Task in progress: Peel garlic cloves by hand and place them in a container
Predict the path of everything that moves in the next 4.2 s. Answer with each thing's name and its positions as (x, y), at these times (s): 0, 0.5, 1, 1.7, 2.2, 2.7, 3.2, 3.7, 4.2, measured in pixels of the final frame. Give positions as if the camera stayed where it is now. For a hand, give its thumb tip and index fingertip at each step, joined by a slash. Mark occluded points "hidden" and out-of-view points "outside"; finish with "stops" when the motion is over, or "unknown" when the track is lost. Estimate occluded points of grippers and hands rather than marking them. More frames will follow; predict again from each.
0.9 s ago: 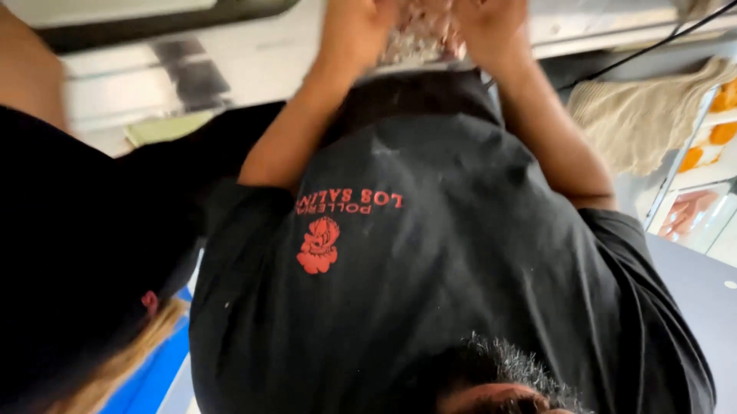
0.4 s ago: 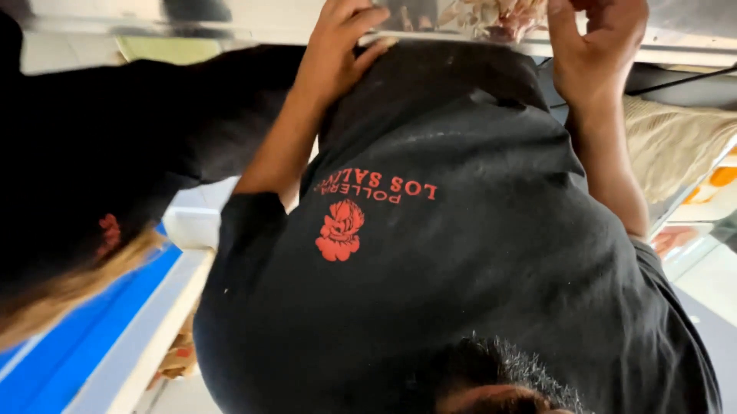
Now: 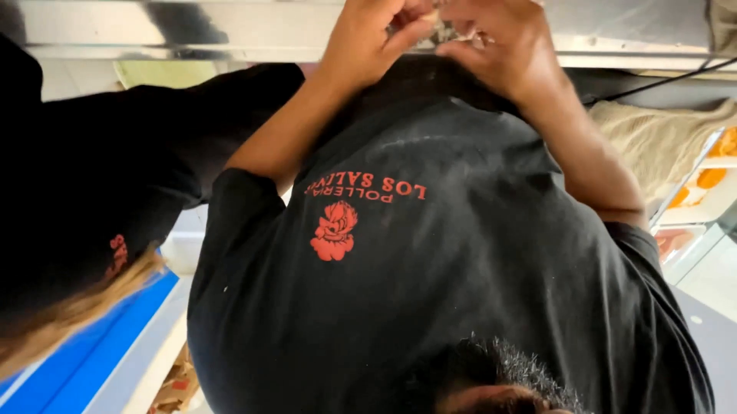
small pale garlic clove: (430, 16) (463, 21) (483, 15) outside (490, 2) (490, 14) outside outside outside
right hand: (435, 45)/(440, 16) (468, 9)/(477, 19) (482, 12)/(498, 30) (480, 12)/(496, 19) (493, 6)/(497, 4) (498, 12)/(496, 21) (511, 7)/(507, 12) outside (501, 1)/(507, 6)

